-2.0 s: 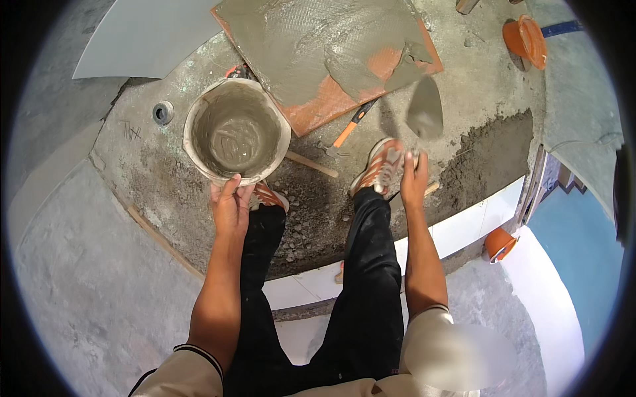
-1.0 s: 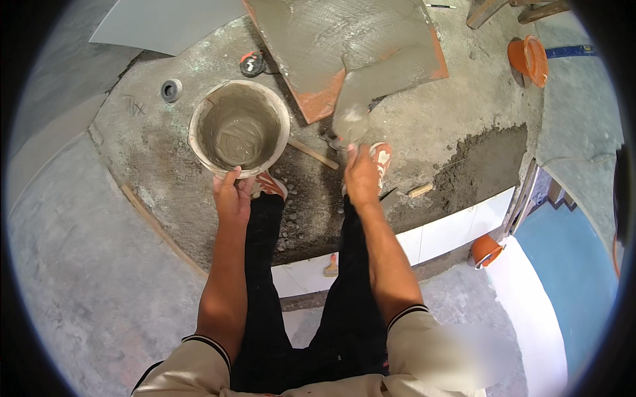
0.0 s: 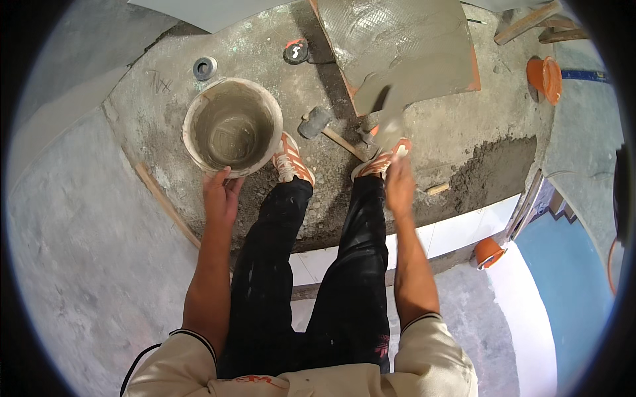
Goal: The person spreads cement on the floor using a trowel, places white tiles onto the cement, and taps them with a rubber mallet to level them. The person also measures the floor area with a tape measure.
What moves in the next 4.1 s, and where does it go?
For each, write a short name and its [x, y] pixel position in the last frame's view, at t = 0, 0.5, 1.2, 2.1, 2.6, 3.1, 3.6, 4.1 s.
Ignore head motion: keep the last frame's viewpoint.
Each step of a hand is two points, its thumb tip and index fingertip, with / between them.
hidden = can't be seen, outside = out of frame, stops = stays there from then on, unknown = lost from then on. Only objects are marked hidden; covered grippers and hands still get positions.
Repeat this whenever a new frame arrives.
white cement bucket: [233, 128] [241, 136] [243, 144] [281, 126] [284, 119] [282, 120] [280, 120] [284, 111]
pointed trowel with wooden handle: [392, 127] [378, 117] [368, 131] [468, 81] [478, 94] [458, 101] [470, 103] [463, 132]
left hand: [228, 168]/[220, 157] [239, 178]/[229, 169] [242, 186]/[232, 175] [276, 173]/[262, 161] [276, 166]/[264, 154] [275, 169]/[261, 155] [272, 169]/[258, 155] [277, 163]/[263, 152]
right hand: [396, 157]/[394, 156] [388, 140]/[395, 143] [382, 160]/[391, 157] [473, 99]/[469, 105] [482, 113]/[471, 120] [466, 127]/[459, 134] [476, 124]/[468, 132] [468, 153]/[467, 159]

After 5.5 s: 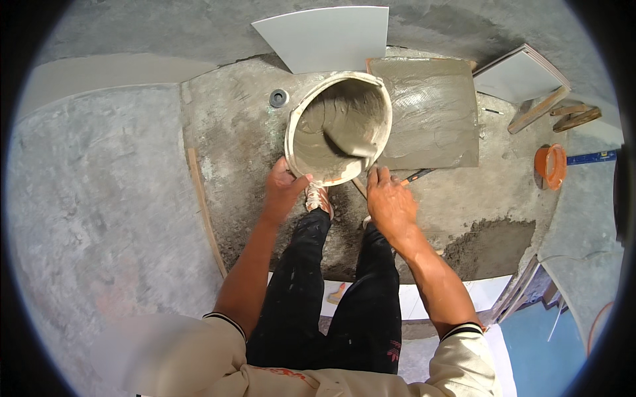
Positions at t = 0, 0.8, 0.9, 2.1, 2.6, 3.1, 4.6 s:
white cement bucket: [338, 128] [346, 127] [346, 126] [358, 135] [280, 152] [262, 163] [261, 169]
pointed trowel with wooden handle: [353, 139] [359, 115] [357, 116] [360, 164] [411, 121] [407, 127] [447, 115]
left hand: [310, 176]/[303, 156] [310, 173]/[307, 153] [311, 172]/[308, 152] [327, 179]/[324, 165] [272, 184]/[265, 178] [254, 198]/[247, 191] [251, 203]/[244, 195]
right hand: [379, 189]/[380, 168] [386, 175]/[383, 151] [385, 174]/[383, 149] [368, 187]/[365, 194] [409, 146]/[417, 147] [414, 146]/[411, 157] [443, 129]/[446, 139]

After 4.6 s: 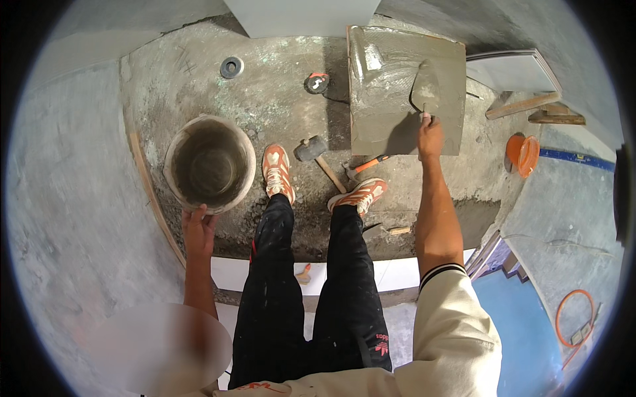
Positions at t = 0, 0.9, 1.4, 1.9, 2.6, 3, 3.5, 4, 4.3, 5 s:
white cement bucket: [210, 165] [255, 144] [261, 147] [258, 146] [260, 144] [265, 150] [262, 152] [246, 154] [243, 152] [248, 126]
pointed trowel with wooden handle: [425, 97] [443, 121] [430, 63] [404, 90] [421, 154] [418, 204] [478, 55] [474, 49] [456, 47] [354, 74]
left hand: [203, 209]/[193, 198] [237, 190]/[229, 178] [245, 190]/[237, 178] [243, 189]/[234, 178] [241, 179]/[237, 168] [247, 186]/[240, 174] [248, 191]/[237, 178] [235, 192]/[225, 181] [233, 191]/[223, 180] [237, 161]/[232, 154]
right hand: [420, 113]/[421, 123] [441, 139]/[437, 145] [437, 79]/[437, 90] [410, 122]/[411, 129] [403, 167]/[413, 167] [400, 218]/[408, 216] [489, 84]/[489, 79] [491, 67]/[492, 68] [477, 69]/[471, 61] [357, 126]/[367, 111]

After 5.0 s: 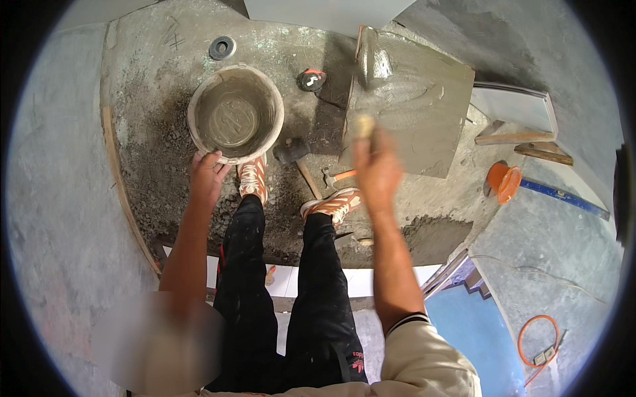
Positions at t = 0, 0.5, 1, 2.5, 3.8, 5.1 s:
white cement bucket: [236, 114] [224, 118] [236, 94] [224, 103] stops
pointed trowel with wooden handle: [365, 79] [456, 71] [253, 105] [245, 124] stops
large square white tile: [409, 104] [409, 104] [409, 104] [402, 147] [433, 169] [471, 172]
left hand: [217, 152]/[211, 142] [210, 154]/[205, 145] [220, 129]/[216, 123] [326, 98]/[332, 97] [330, 89]/[329, 78] [409, 85]/[400, 71]
right hand: [360, 139]/[374, 125] [460, 93]/[457, 78] [273, 129]/[284, 118] [447, 197]/[433, 190] [496, 207]/[493, 201] [501, 229]/[504, 227]

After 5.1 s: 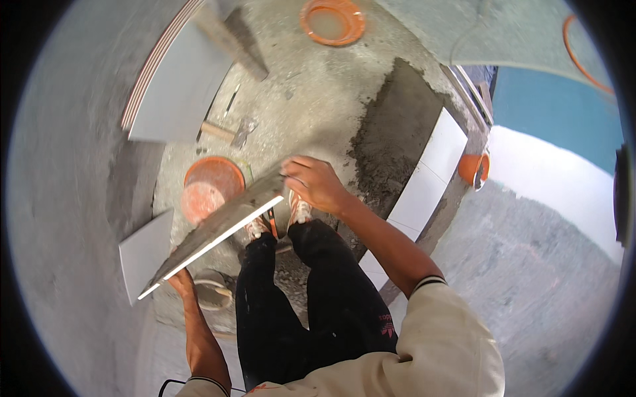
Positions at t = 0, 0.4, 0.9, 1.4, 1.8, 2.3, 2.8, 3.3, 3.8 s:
large square white tile: [219, 228] [267, 144] [408, 114] [384, 112] [381, 110] [380, 112] stops
left hand: [179, 253]/[175, 248] [236, 130]/[230, 132] [435, 70]/[426, 60] [428, 81]/[423, 71] [422, 83]/[418, 73] [419, 86]/[415, 77] stops
right hand: [287, 183]/[287, 174] [406, 151]/[410, 146] [455, 173]/[454, 176] [413, 155]/[407, 160] [400, 147]/[395, 153] stops

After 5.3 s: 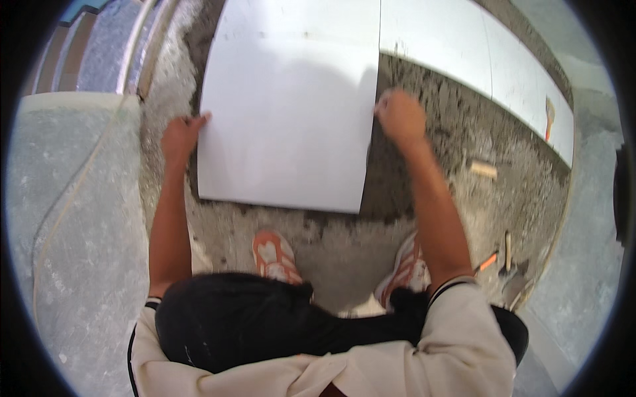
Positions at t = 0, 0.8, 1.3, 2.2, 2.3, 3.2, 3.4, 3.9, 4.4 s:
rubber mallet with wooden handle: [508, 258] [508, 258] [508, 258] [508, 258] [508, 258] [508, 258] [517, 250] [538, 230] [320, 71]
left hand: [203, 118]/[186, 130] [178, 135]/[168, 140] [175, 202]/[174, 203] [175, 148]/[170, 147] [170, 148]/[165, 146] [140, 119]/[132, 95] [193, 150]/[182, 127] [302, 142]/[291, 107] [314, 139]/[304, 105]
right hand: [372, 104]/[382, 106] [450, 225]/[451, 214] [441, 216]/[441, 212] [466, 221]/[467, 219] [459, 221]/[460, 219] [504, 232]/[498, 234] [506, 234]/[502, 242] [514, 241]/[526, 236] [366, 112]/[371, 97]

